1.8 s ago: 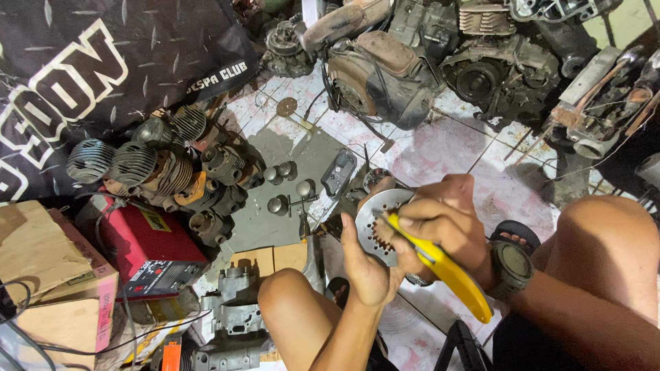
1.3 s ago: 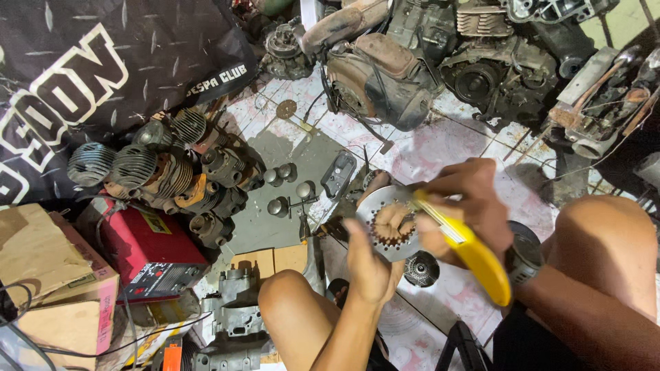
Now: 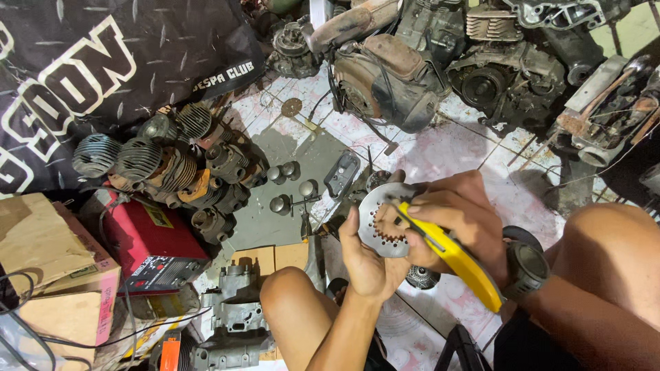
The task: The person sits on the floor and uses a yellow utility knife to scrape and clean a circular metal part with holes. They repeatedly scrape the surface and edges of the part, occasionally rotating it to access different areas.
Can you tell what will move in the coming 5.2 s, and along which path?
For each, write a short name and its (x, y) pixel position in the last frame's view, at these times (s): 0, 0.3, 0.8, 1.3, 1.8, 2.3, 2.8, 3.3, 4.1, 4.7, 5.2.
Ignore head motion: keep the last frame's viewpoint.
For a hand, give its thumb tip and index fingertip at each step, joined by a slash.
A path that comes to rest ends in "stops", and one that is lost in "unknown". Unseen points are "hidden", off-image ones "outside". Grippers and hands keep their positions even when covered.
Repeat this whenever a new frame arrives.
yellow utility knife: (452, 254) (437, 261) (437, 269) (430, 269) (436, 265) (437, 266) (436, 270) (435, 279) (445, 216) (453, 211) (461, 209)
left hand: (351, 208)/(399, 192) (339, 210)/(398, 200) (340, 216)/(398, 215) (347, 220)/(395, 219) (354, 224)/(392, 223) (357, 225)/(399, 199) (355, 224)/(402, 200) (353, 224)/(398, 196) (339, 211)/(371, 203) (329, 202)/(390, 196) (346, 209)/(397, 200)
right hand: (402, 237)/(405, 215) (394, 249)/(394, 230) (398, 249)/(394, 233) (392, 248)/(394, 230) (399, 245)/(400, 227) (404, 240)/(401, 230) (401, 245)/(399, 233) (402, 257)/(397, 247) (410, 192)/(411, 177) (416, 190)/(410, 181) (421, 187)/(411, 179)

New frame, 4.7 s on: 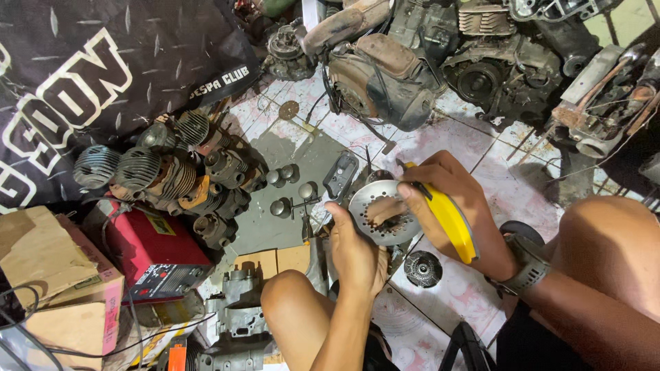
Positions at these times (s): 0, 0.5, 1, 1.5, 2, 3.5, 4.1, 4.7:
round perforated metal plate: (386, 212) (394, 218) (397, 222) (387, 227) (382, 233) (384, 240) stops
yellow utility knife: (443, 210) (450, 208) (448, 210) (468, 246) (444, 264) (438, 276) (436, 279) (432, 278)
left hand: (322, 206)/(383, 197) (339, 212)/(390, 200) (338, 212)/(410, 202) (340, 218)/(392, 184) (338, 236)/(392, 197) (347, 251)/(372, 255) (338, 255)/(373, 257) (346, 252)/(380, 254)
right hand: (405, 191)/(400, 182) (410, 188)/(400, 180) (408, 189)/(398, 180) (428, 227)/(442, 204) (409, 238)/(408, 216) (406, 252)/(415, 239) (398, 263)/(409, 241) (392, 262)/(404, 243)

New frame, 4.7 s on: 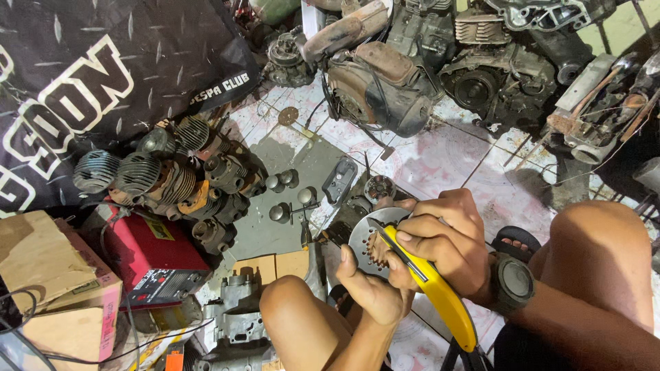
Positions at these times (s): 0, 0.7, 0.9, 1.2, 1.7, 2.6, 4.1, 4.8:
round perforated metal plate: (385, 244) (384, 244) (384, 245) (383, 244) (384, 244) (394, 230) (403, 233) (389, 235)
yellow utility knife: (430, 281) (427, 281) (431, 282) (430, 280) (435, 277) (461, 220) (458, 231) (424, 283)
left hand: (346, 256)/(380, 258) (343, 256)/(385, 217) (345, 253)/(378, 241) (344, 253)/(379, 219) (344, 255)/(375, 251) (350, 236)/(371, 202) (364, 216)/(406, 198) (352, 205)/(393, 206)
right hand: (391, 265)/(403, 246) (385, 269)/(400, 247) (393, 257)/(403, 246) (392, 261)/(403, 248) (394, 263)/(411, 243) (426, 196)/(446, 186) (417, 208)/(432, 190) (385, 257)/(393, 248)

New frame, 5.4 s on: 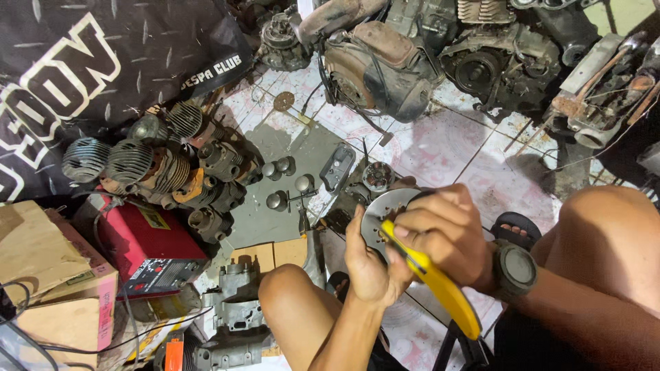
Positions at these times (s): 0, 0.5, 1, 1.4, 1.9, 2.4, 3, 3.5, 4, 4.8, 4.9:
yellow utility knife: (433, 275) (433, 274) (435, 269) (438, 271) (435, 274) (436, 275) (437, 278) (439, 276) (438, 272) (448, 230) (450, 229)
left hand: (360, 196)/(400, 214) (358, 199)/(398, 215) (363, 189)/(401, 202) (353, 195)/(395, 205) (361, 196)/(399, 203) (362, 202)/(398, 205) (362, 205)/(398, 207) (363, 208)/(401, 207) (361, 202)/(401, 202) (333, 211)/(382, 181) (345, 210)/(381, 183)
right hand: (391, 244)/(403, 238) (395, 245)/(402, 241) (394, 239)/(402, 232) (395, 237)/(400, 235) (391, 247)/(400, 239) (395, 252)/(402, 244) (391, 256)/(396, 246) (394, 252)/(404, 239) (396, 242)/(403, 235) (415, 209)/(417, 198) (416, 208)/(420, 197)

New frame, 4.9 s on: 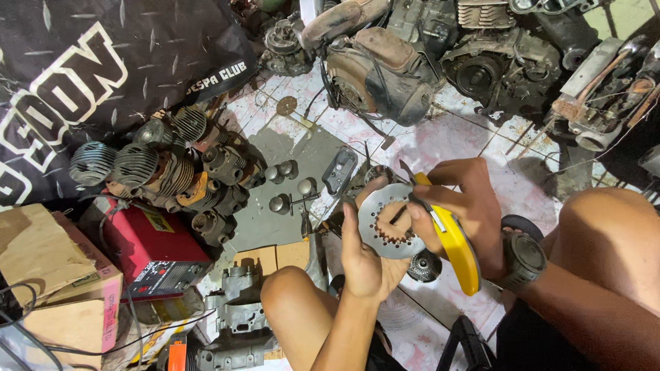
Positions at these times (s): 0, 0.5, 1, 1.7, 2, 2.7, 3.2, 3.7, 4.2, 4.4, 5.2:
yellow utility knife: (449, 230) (419, 279) (410, 280) (415, 284) (414, 284) (415, 284) (415, 286) (415, 284) (418, 273) (425, 262) (428, 244)
left hand: (345, 211)/(381, 185) (336, 217)/(390, 201) (334, 214)/(384, 199) (337, 222)/(383, 202) (338, 225)/(383, 205) (340, 229)/(384, 206) (340, 232)/(384, 209) (344, 234)/(387, 210) (345, 232)/(387, 207) (332, 218)/(404, 184) (329, 206)/(388, 179)
right hand: (415, 209)/(419, 199) (381, 248)/(380, 239) (374, 248)/(377, 246) (378, 257)/(383, 251) (377, 254)/(384, 253) (382, 253)/(386, 253) (380, 257)/(382, 255) (378, 252)/(382, 255) (385, 242)/(388, 242) (393, 239)/(400, 227) (394, 220)/(397, 211)

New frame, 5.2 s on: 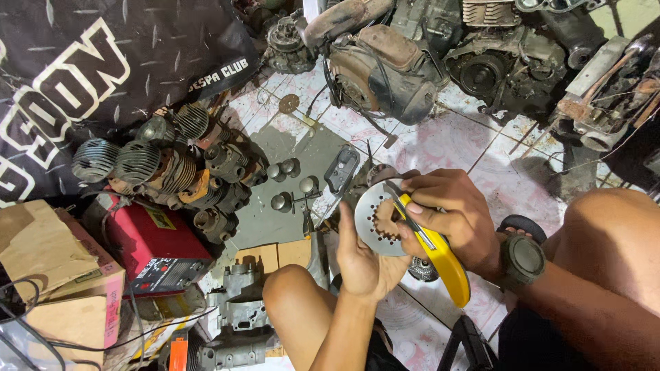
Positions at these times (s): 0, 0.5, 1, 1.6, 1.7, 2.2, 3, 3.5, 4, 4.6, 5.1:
yellow utility knife: (433, 244) (427, 271) (421, 276) (421, 277) (423, 276) (424, 271) (424, 275) (424, 273) (425, 277) (429, 267) (444, 236)
left hand: (332, 204)/(392, 178) (338, 203)/(399, 192) (341, 203)/(400, 194) (339, 207)/(401, 196) (338, 206)/(401, 196) (338, 205)/(404, 202) (340, 207)/(393, 205) (341, 211)/(394, 198) (339, 218)/(394, 192) (336, 221)/(394, 181) (341, 223)/(371, 183)
right hand: (398, 220)/(402, 210) (384, 245)/(389, 234) (382, 249)/(386, 241) (380, 252)/(384, 244) (385, 248)/(384, 240) (387, 245)/(389, 236) (384, 253)/(384, 240) (385, 251)/(384, 238) (382, 257)/(382, 243) (389, 248)/(394, 235) (411, 213)/(419, 195)

